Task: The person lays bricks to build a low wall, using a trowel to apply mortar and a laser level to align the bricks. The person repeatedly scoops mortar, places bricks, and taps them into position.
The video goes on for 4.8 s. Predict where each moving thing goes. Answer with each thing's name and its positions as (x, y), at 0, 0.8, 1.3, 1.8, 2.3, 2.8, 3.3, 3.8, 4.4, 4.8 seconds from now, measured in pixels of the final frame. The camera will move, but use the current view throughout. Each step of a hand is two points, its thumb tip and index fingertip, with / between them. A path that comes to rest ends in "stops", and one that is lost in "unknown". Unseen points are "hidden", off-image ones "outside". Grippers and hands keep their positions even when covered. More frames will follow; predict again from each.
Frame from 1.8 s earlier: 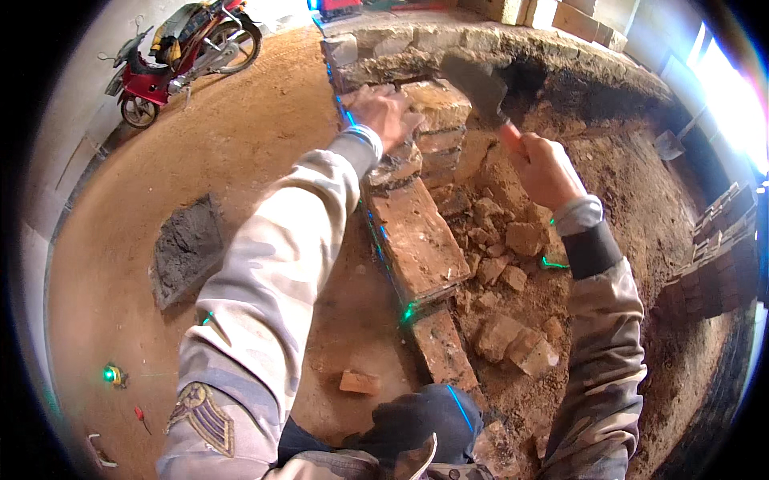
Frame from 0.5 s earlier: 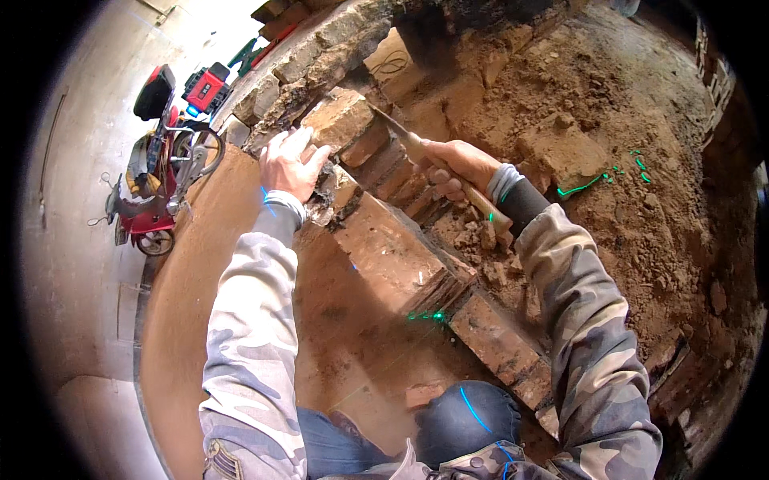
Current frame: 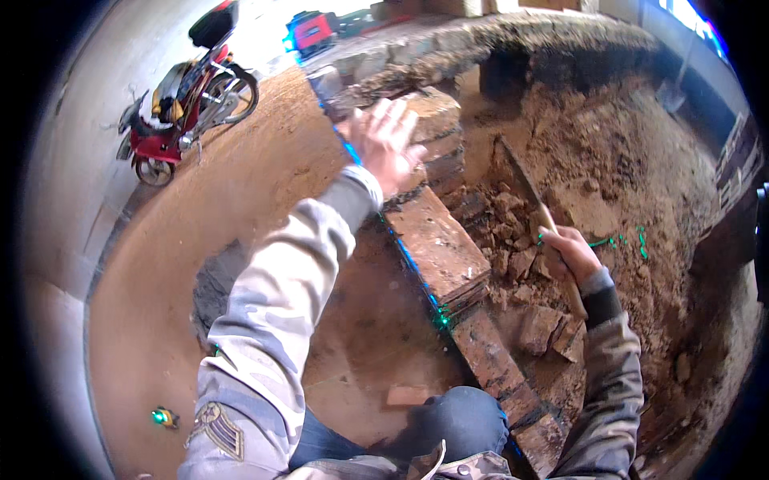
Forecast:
steel brick trowel with orange handle: (535, 202) (262, 272) (233, 263) (248, 254) (258, 290) (224, 277) (211, 273) (219, 270) (244, 208) (236, 235)
left hand: (423, 156)/(412, 123) (337, 394)/(346, 383) (292, 354)/(302, 341) (274, 356)/(286, 342) (270, 359)/(280, 348) (291, 364)/(299, 355) (272, 357)/(280, 349) (238, 340)/(238, 335) (227, 345)/(228, 338) (229, 327)/(228, 318)
right hand: (543, 230)/(540, 244) (272, 276)/(288, 273) (241, 264)/(256, 268) (261, 260)/(272, 253) (264, 291)/(276, 296) (225, 278)/(238, 287) (209, 282)/(227, 294) (214, 280)/(227, 284) (245, 218)/(248, 210) (237, 263)/(246, 250)

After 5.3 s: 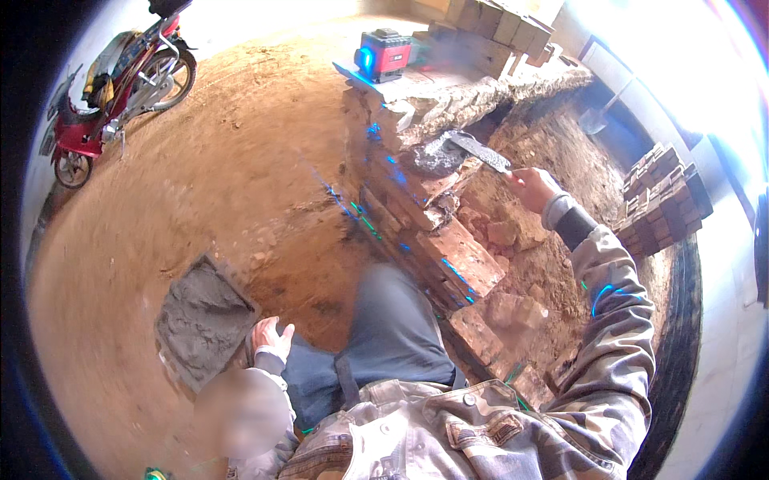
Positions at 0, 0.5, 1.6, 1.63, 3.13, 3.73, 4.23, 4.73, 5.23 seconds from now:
steel brick trowel with orange handle: (490, 158) (459, 161) (446, 175) (450, 168) (490, 203) (482, 214) (465, 227) (474, 202) (561, 333)
left hand: (289, 328)/(274, 319) (285, 323)/(270, 316) (275, 333)/(261, 328) (276, 333)/(262, 327) (279, 344)/(266, 336) (281, 343)/(269, 334) (286, 340)/(272, 330) (291, 342)/(277, 332) (364, 343)/(362, 337)
right hand: (508, 178)/(511, 182) (486, 179)/(500, 194) (488, 172)/(490, 167) (485, 166)/(486, 159) (494, 230)/(495, 234) (493, 230)/(489, 244) (491, 231)/(498, 246) (488, 219)/(489, 236) (553, 354)/(541, 367)

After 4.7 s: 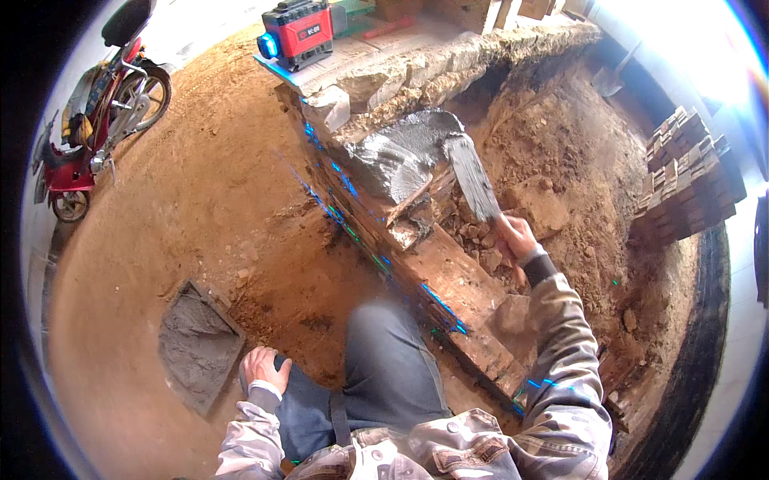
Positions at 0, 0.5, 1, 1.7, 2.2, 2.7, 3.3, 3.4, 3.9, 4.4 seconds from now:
steel brick trowel with orange handle: (481, 194) (581, 359) (611, 451) (602, 468) (605, 462) (646, 416) (644, 380) (629, 382) (567, 370) (495, 296)
reddish brick with white patches: hidden hidden (629, 395) (647, 387) (647, 381) (664, 397) (437, 436) (373, 434) (346, 432) (401, 426)
left hand: (289, 364)/(275, 355) (362, 363)/(361, 356) (443, 385)/(439, 380) (624, 416)/(632, 386) (624, 401)/(621, 386) (615, 401)/(635, 380) (389, 292)/(462, 279) (354, 276)/(429, 262) (334, 260)/(401, 250) (308, 268)/(370, 239)
right hand: (500, 215)/(501, 236) (569, 384)/(554, 396) (594, 465)/(588, 462) (585, 476)/(584, 473) (592, 447)/(590, 447) (624, 421)/(616, 424) (612, 435)/(605, 441) (597, 440)/(589, 446) (538, 431)/(535, 430) (472, 369)/(483, 366)

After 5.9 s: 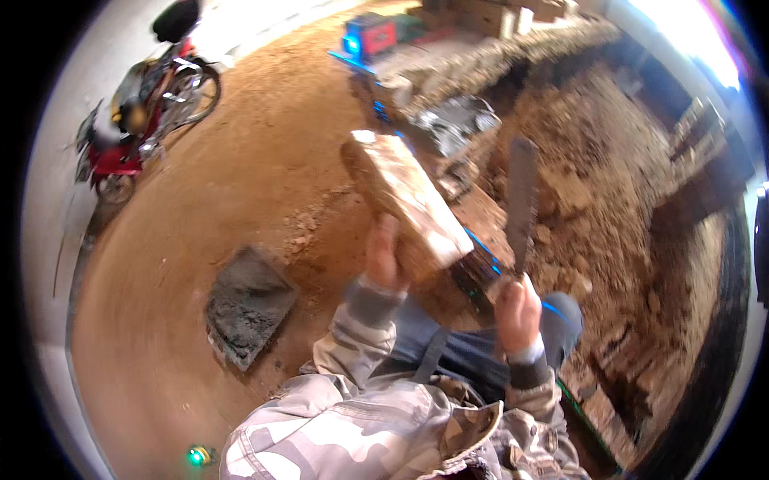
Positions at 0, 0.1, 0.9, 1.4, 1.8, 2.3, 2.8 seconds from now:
steel brick trowel with orange handle: (520, 228) (533, 234) (518, 174) (534, 204) (555, 155) (538, 192) (519, 195)
reddish brick with white patches: (406, 204) (410, 208) (455, 254) (469, 257) (471, 267) (483, 271) (483, 275)
left hand: (387, 220)/(397, 197) (422, 254)/(398, 193) (437, 305)/(430, 225) (444, 306)/(443, 231) (447, 314)/(453, 238) (443, 324)/(457, 250) (448, 324)/(458, 254)
right hand: (513, 286)/(508, 295) (530, 288)/(516, 301) (573, 242)/(587, 247) (583, 247)/(590, 248) (590, 238)/(592, 244) (577, 232)/(583, 239) (570, 244)/(580, 252)

